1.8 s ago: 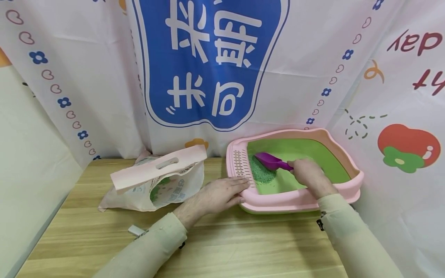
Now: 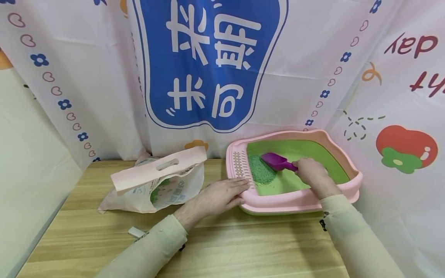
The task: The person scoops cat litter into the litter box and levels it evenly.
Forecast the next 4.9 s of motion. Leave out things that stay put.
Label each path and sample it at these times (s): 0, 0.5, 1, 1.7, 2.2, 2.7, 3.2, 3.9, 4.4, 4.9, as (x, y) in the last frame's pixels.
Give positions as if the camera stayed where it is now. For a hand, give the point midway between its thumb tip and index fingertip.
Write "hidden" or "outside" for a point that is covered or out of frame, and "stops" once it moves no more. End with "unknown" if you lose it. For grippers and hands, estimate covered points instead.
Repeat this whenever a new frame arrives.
purple plastic scoop: (278, 162) (282, 160) (277, 165) (273, 168) (271, 172) (272, 174) (273, 174) (270, 167) (273, 160) (277, 166)

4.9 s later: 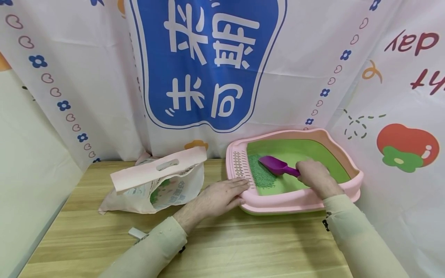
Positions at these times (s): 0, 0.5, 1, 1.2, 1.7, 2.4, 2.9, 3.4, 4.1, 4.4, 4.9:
purple plastic scoop: (277, 166) (276, 170) (273, 172) (273, 172) (273, 175) (278, 164) (278, 168) (280, 164) (279, 163) (274, 162) (266, 164)
right hand: (293, 177) (291, 181) (292, 181) (292, 183) (292, 184) (291, 180) (291, 181) (292, 177) (290, 174) (285, 172) (278, 173)

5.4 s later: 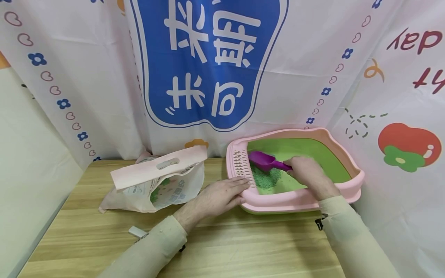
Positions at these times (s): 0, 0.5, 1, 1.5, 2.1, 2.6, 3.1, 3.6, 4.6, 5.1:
purple plastic scoop: (267, 161) (271, 158) (273, 154) (267, 151) (258, 151) (245, 152) (233, 157) (223, 160) (208, 176) (206, 183)
left hand: (242, 191) (242, 191) (238, 191) (223, 184) (202, 176) (179, 172) (162, 171) (148, 166) (133, 160) (132, 161)
right hand: (279, 172) (282, 170) (285, 170) (278, 166) (267, 162) (255, 164) (242, 170) (233, 174) (214, 186) (210, 192)

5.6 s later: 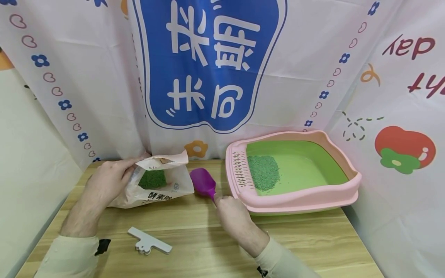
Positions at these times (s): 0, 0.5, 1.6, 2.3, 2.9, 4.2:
purple plastic scoop: (206, 186) (208, 189) (209, 195) stops
left hand: (134, 162) (136, 163) (135, 163) (129, 159) (125, 154) (129, 154)
right hand: (211, 202) (211, 210) (198, 186) (191, 169) (178, 176) (182, 158)

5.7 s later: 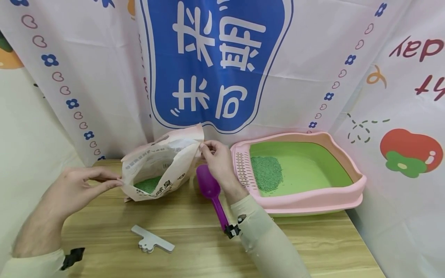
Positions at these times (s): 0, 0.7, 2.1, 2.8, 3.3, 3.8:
pale pink cat litter bag: (160, 168) (163, 166) (157, 171) (160, 172) (162, 172) (163, 176)
left hand: (115, 182) (115, 184) (101, 171) (133, 173) (134, 176) (132, 179)

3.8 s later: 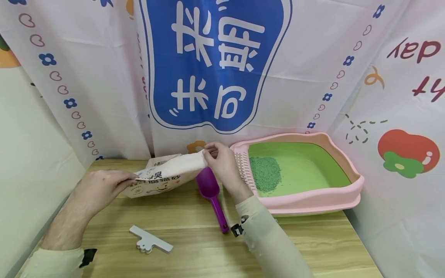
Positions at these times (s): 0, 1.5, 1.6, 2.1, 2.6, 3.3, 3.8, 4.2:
pale pink cat litter bag: (162, 176) (158, 175) (158, 175) (157, 174) (155, 175) stops
left hand: (130, 179) (128, 175) (128, 175) (128, 175) (141, 187) (157, 221) (152, 239) (146, 248)
right hand: (198, 150) (188, 166) (189, 165) (187, 161) stops

